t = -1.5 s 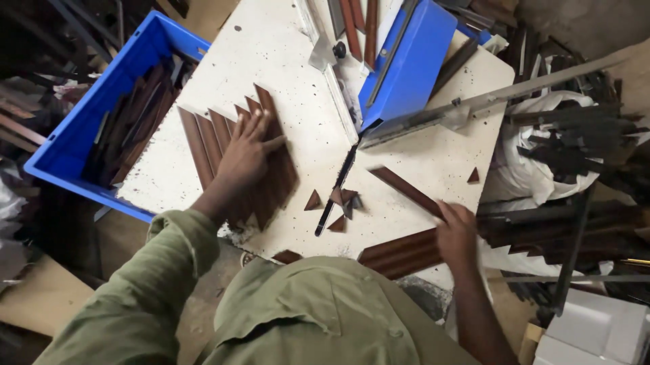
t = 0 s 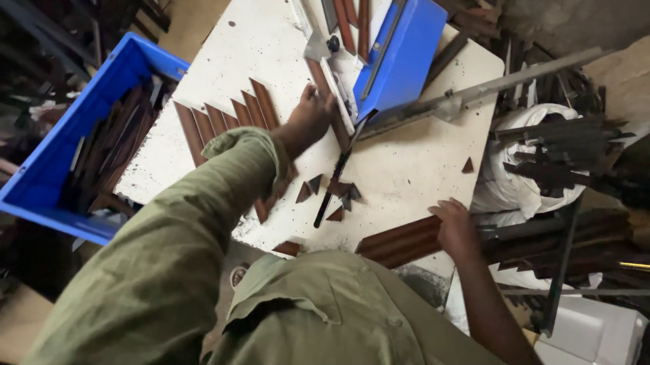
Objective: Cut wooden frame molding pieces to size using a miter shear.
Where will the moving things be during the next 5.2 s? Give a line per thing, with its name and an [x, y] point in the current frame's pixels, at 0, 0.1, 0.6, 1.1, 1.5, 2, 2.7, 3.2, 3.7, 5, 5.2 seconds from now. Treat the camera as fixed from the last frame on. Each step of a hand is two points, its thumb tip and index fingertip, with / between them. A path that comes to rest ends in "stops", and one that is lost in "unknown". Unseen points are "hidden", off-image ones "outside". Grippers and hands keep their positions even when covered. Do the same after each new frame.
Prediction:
brown mitered molding strip: [329, 105] [323, 111] [256, 144] [241, 115] stops
brown mitered molding strip: [400, 232] [400, 232] [396, 237] [319, 132] [323, 116] [336, 103] [268, 125] [246, 109] stops
brown mitered molding strip: [404, 243] [404, 243] [404, 243] [404, 243] [404, 243] [404, 243] [390, 200] [313, 124] [327, 112] [270, 116] [270, 116]
brown mitered molding strip: [409, 254] [409, 254] [409, 254] [409, 254] [409, 254] [409, 254] [409, 254] [409, 254] [409, 254] [334, 157] [319, 129]
left hand: [325, 118]/[332, 94] [315, 125]/[329, 107] [245, 155]/[276, 145] [314, 152]/[316, 125] [319, 134]/[319, 95] [334, 124]/[331, 86] [268, 144]/[286, 134] [314, 145]/[319, 120] [327, 138]/[320, 89] [303, 154]/[312, 140] [317, 149]/[322, 126]
right hand: [444, 222]/[432, 210] [447, 219]/[434, 211] [440, 224]/[438, 215] [368, 186]/[368, 172] [436, 224]/[439, 215] [446, 244]/[447, 230] [432, 218]/[428, 211] [385, 202]/[384, 190] [429, 228]/[430, 220] [371, 194]/[375, 179] [359, 190]/[363, 175]

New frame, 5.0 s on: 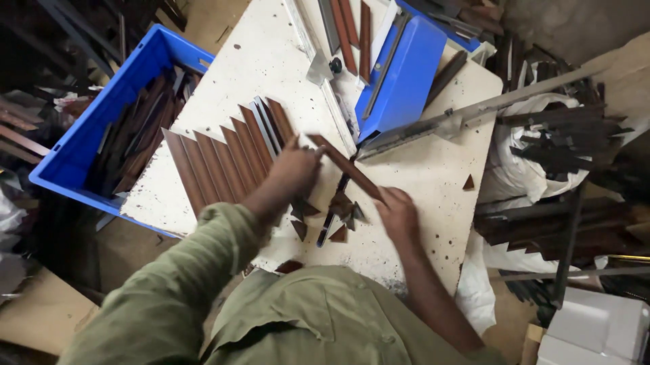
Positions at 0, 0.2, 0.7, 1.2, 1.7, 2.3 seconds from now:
brown mitered molding strip: [348, 169] [332, 141] [338, 121] [338, 123] [351, 113] [343, 114]
left hand: [312, 163]/[321, 149] [326, 158]/[331, 135] [323, 121]/[335, 100] [335, 142]/[327, 98] [348, 130]/[341, 87] [330, 123]/[348, 116]
right hand: [379, 205]/[383, 189] [368, 200]/[372, 185] [434, 245]/[437, 236] [441, 245]/[443, 235] [470, 259]/[475, 249] [445, 252]/[446, 242]

